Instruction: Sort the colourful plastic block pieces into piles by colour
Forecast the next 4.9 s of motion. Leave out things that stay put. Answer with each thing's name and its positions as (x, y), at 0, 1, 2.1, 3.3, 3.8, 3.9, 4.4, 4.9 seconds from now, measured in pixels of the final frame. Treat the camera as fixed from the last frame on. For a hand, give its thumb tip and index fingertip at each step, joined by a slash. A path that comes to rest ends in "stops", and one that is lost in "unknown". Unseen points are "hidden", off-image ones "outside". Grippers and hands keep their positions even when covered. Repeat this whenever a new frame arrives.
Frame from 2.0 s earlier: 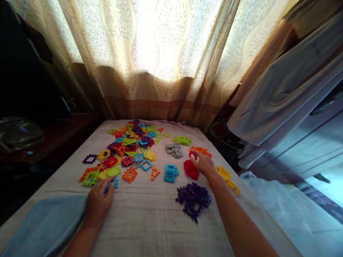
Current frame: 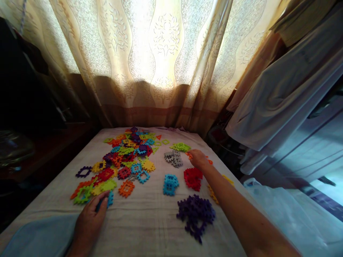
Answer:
orange square block: (126, 188) (123, 190) (203, 161) hidden hidden hidden hidden hidden
red square block: (124, 173) (124, 173) (124, 173) (121, 174) (142, 168) (150, 169) (199, 167) (198, 173)
right hand: (193, 157)/(186, 153) (122, 201)/(127, 189) (207, 158)/(204, 156) (118, 176)/(123, 173) (139, 173)/(141, 165) (148, 174)/(149, 165) (195, 169)/(199, 163) (201, 174)/(202, 171)

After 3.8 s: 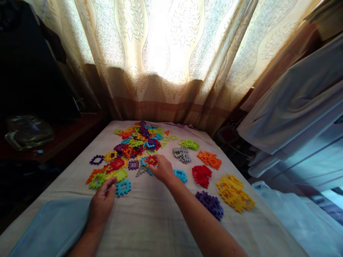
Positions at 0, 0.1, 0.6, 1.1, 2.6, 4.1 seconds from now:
red square block: (152, 161) (160, 162) (208, 165) (206, 171) hidden hidden
left hand: (114, 185)/(115, 179) (114, 185)/(115, 179) (114, 185)/(115, 179) (114, 185)/(115, 179) (109, 185)/(111, 181) (102, 186)/(103, 180)
right hand: (149, 165)/(151, 158) (158, 167)/(159, 158) (204, 166)/(209, 161) (210, 171)/(211, 169) (125, 165)/(124, 165) (173, 169)/(169, 168)

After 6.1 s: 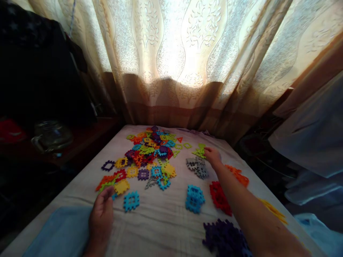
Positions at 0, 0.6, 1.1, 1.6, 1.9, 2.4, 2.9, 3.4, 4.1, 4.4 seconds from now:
lime green square block: (107, 187) (107, 187) (108, 190) (177, 150) (207, 148) hidden hidden hidden hidden hidden
light blue square block: (131, 201) (131, 201) (131, 201) (131, 201) (131, 201) (131, 201) (130, 203) (133, 205) (142, 210) (181, 190)
left hand: (110, 196)/(111, 188) (101, 198)/(95, 187) (102, 198)/(95, 187) (109, 193)/(100, 184) (112, 193)/(102, 183) (110, 197)/(104, 184) (115, 199)/(117, 183) (115, 197)/(117, 183) stops
right hand: (203, 151)/(200, 149) (148, 174)/(144, 172) (110, 197)/(108, 186) (176, 155)/(179, 151) (206, 148)/(210, 147) (176, 159)/(172, 157) (132, 206)/(131, 194) (140, 211)/(138, 199) (141, 215)/(142, 203) (180, 194)/(180, 187)

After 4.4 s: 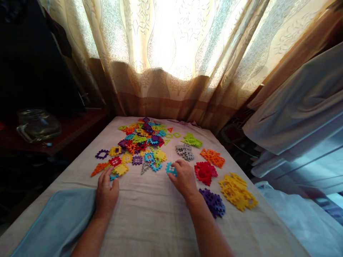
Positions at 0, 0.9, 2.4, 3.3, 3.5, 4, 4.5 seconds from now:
light blue square block: (171, 169) (180, 171) hidden hidden hidden hidden hidden
light blue square block: (149, 158) (149, 158) (149, 157) (161, 159) (173, 165) (179, 166) (177, 165)
left hand: (115, 177)/(114, 167) (155, 172)/(156, 168) (148, 155)/(148, 155) (159, 160)/(158, 161) (171, 162)/(169, 165) (176, 163)/(174, 162) (165, 168)/(164, 166)
right hand: (170, 173)/(170, 167) (165, 190)/(160, 190) (166, 185)/(170, 197) (164, 186)/(168, 198) (165, 186)/(170, 198) (165, 187)/(168, 198) (164, 186)/(167, 198)

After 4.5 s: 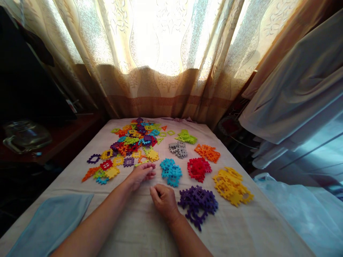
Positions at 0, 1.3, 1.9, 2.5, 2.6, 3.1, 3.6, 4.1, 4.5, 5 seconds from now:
long orange triangle block: (91, 173) hidden (117, 181) (119, 183) (123, 182) (134, 189) (208, 149) (210, 152) hidden hidden
yellow square block: (112, 172) (112, 172) (112, 172) (112, 172) (112, 172) (112, 172) (112, 172) (112, 172) (112, 172) (109, 180)
light blue open frame block: (102, 180) (109, 176) (113, 177) (117, 178) stops
red window square block: (106, 165) (107, 166) (119, 168) stops
left hand: (155, 168)/(155, 166) (109, 170)/(103, 165) (114, 186)/(117, 177) (117, 187)/(118, 183) (119, 188)/(120, 184) (127, 194)/(129, 183) (125, 189)/(125, 178) (122, 187)/(125, 178) (112, 185)/(116, 175) (113, 184)/(117, 175)
right hand: (152, 188)/(155, 199) (150, 190)/(153, 202) (149, 191)/(153, 202) (149, 192)/(150, 198) (149, 193)/(148, 187) (149, 184)/(149, 187) (210, 146)/(210, 149) (213, 147)/(211, 150) (163, 158)/(162, 159) (136, 182)/(139, 179)

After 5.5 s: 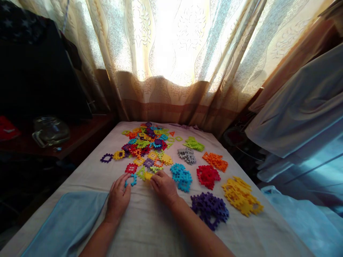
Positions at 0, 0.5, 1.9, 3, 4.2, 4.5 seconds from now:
yellow square block: (148, 176) (170, 155) (168, 159) (167, 162) (167, 163) (171, 149)
right hand: (152, 179)/(151, 182) (175, 152)/(173, 156) (170, 159)/(167, 154) (167, 166)/(165, 159) (164, 169)/(164, 160) (166, 152)/(170, 147)

